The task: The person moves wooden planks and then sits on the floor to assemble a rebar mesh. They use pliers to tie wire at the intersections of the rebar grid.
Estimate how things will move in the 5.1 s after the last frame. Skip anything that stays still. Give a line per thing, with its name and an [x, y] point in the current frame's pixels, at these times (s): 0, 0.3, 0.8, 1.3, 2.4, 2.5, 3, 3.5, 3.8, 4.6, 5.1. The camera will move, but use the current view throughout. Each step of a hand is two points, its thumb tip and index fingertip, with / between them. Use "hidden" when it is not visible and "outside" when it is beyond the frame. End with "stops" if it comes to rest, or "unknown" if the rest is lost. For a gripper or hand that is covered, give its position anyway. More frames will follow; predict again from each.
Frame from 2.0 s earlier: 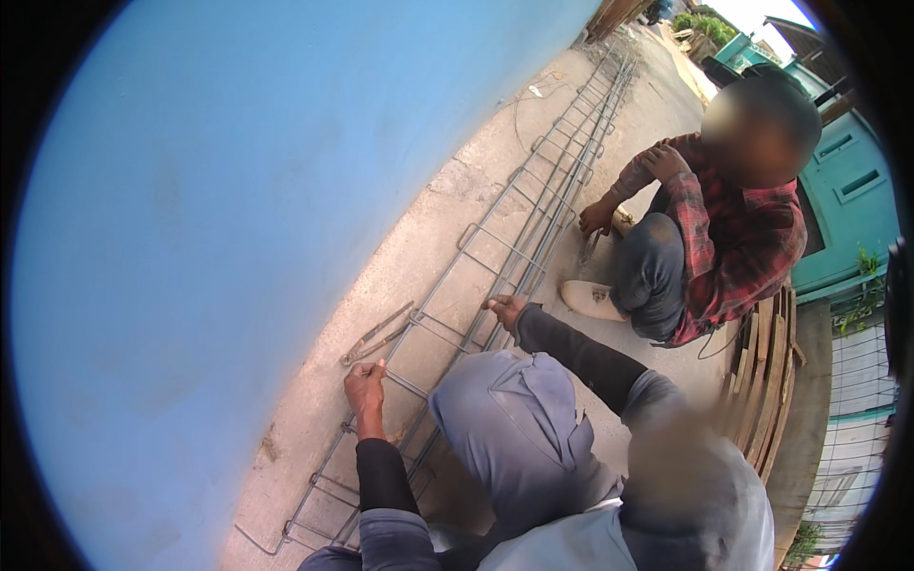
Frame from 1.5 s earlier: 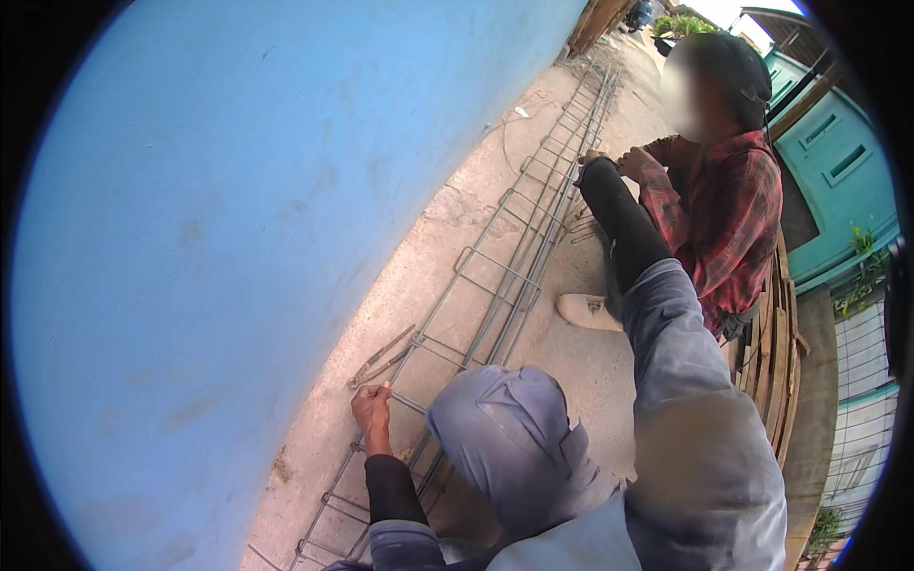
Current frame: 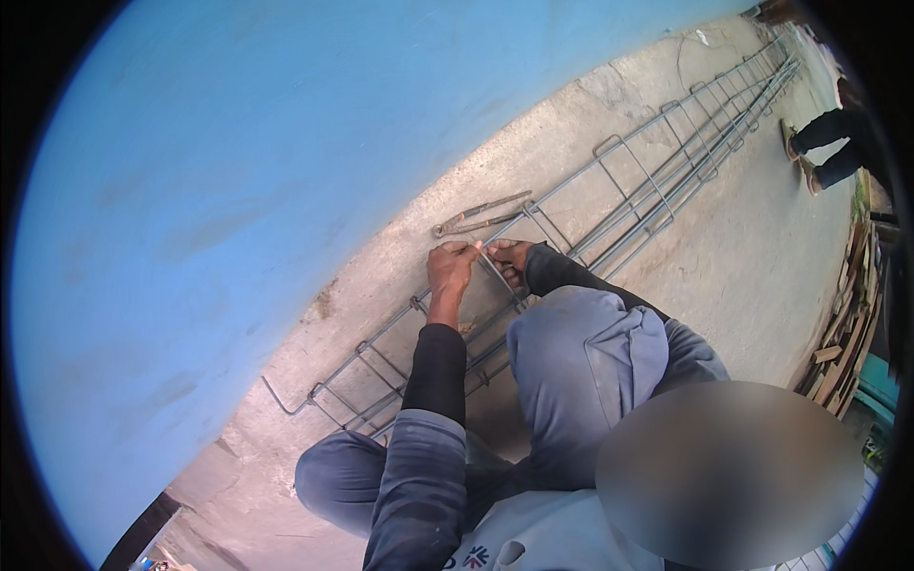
left hand: [478, 244]/[466, 246] [482, 243]/[472, 245] [481, 241]/[477, 245] [476, 239]/[469, 241] [476, 241]/[470, 241] [477, 243]/[471, 244] [491, 223]/[493, 234] [481, 228]/[478, 234] [482, 251]/[484, 246] [487, 257]/[494, 257] [484, 261]/[483, 253]

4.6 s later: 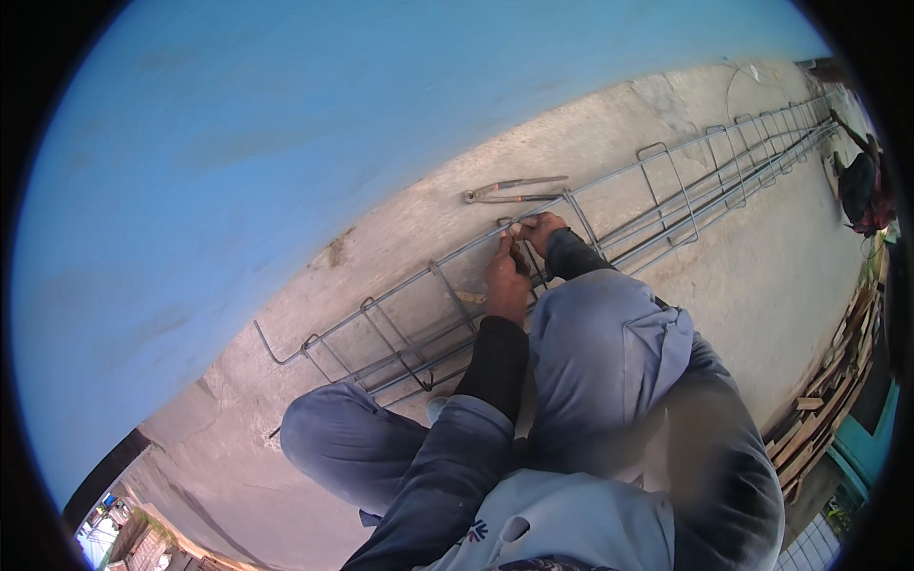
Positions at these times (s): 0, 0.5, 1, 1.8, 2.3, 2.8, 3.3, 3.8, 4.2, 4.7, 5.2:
bent tie wire: hidden hidden hidden hidden [550, 165] [518, 155] hidden hidden hidden [535, 211] [535, 211]
left hand: [505, 234]/[511, 236] [501, 237]/[501, 230] [484, 230]/[477, 230] [499, 227]/[494, 222] [503, 231]/[499, 227] [518, 223]/[504, 224] [509, 223]/[500, 223] [507, 231]/[500, 228] [503, 231]/[493, 228] [511, 223]/[499, 221] [518, 223]/[501, 220]
right hand: [513, 225]/[518, 227] [505, 230]/[510, 230] [490, 230]/[497, 233] [498, 236]/[503, 234] [518, 210]/[520, 208] [507, 214]/[503, 208] [521, 207]/[520, 201] [517, 230]/[521, 229] [497, 218]/[499, 224] [525, 189]/[522, 166] [521, 199]/[512, 179]

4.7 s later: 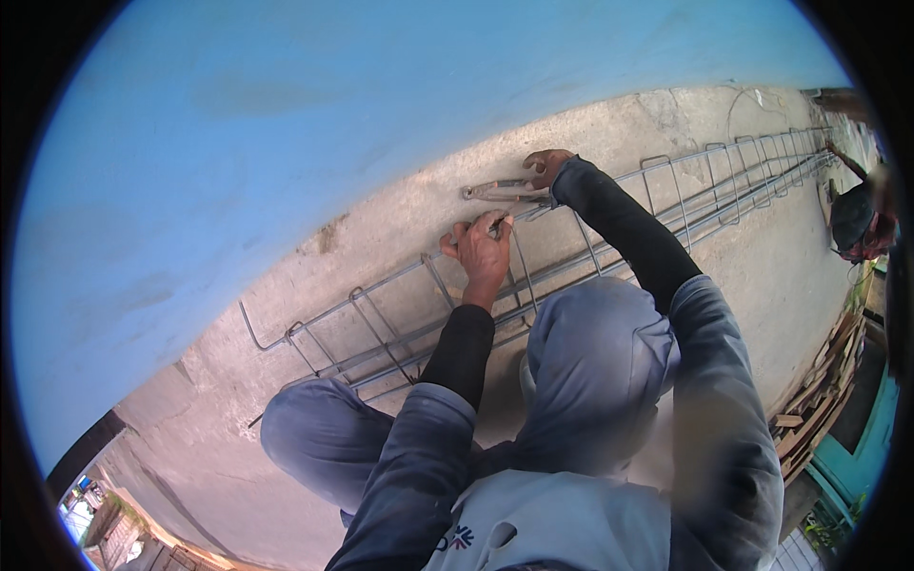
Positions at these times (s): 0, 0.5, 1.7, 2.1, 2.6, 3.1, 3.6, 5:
metal pliers: [504, 190] [498, 187] [535, 179] [847, 240] [789, 290] [704, 343] [610, 386] hidden
left hand: [513, 220]/[501, 217] [521, 221]/[503, 216] [498, 215]/[483, 215] [522, 219]/[508, 218] [514, 219]/[500, 217] [508, 225]/[495, 217] [409, 335]/[403, 296] outside
right hand: [529, 188]/[528, 164] [525, 197]/[517, 176] [598, 183]/[580, 159] [831, 254]/[832, 254] [615, 414]/[620, 412] [593, 423]/[598, 418] [611, 417]/[613, 415] unknown

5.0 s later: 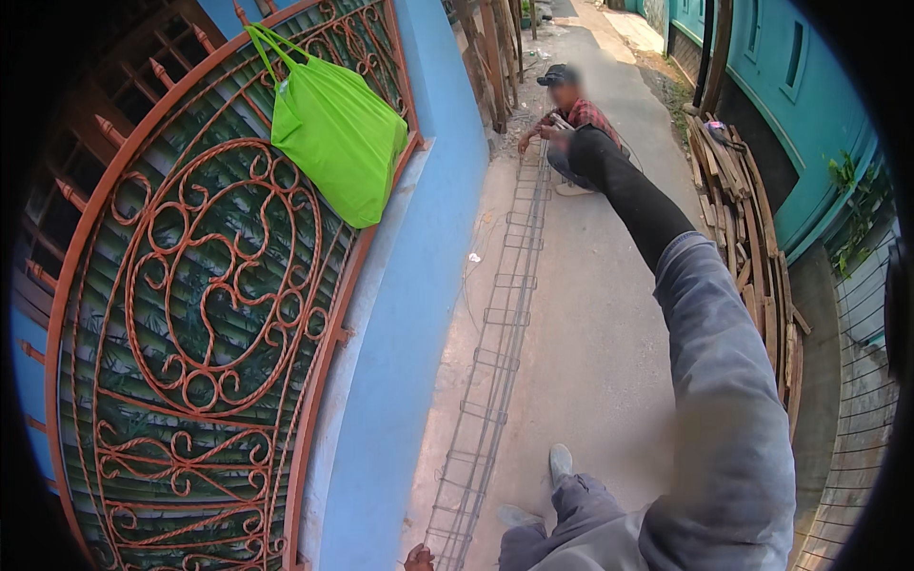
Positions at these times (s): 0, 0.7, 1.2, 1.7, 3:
metal pliers: [563, 124] [660, 476] [664, 415] [661, 312] [597, 130]
left hand: [433, 542]/[430, 539] [468, 530]/[469, 527] [480, 487]/[479, 485] [516, 439]/[514, 439] [567, 175]/[564, 183]
right hand: [579, 186]/[588, 182] [659, 481]/[663, 478] [685, 431]/[680, 430] [665, 327]/[673, 329] [599, 134]/[604, 138]

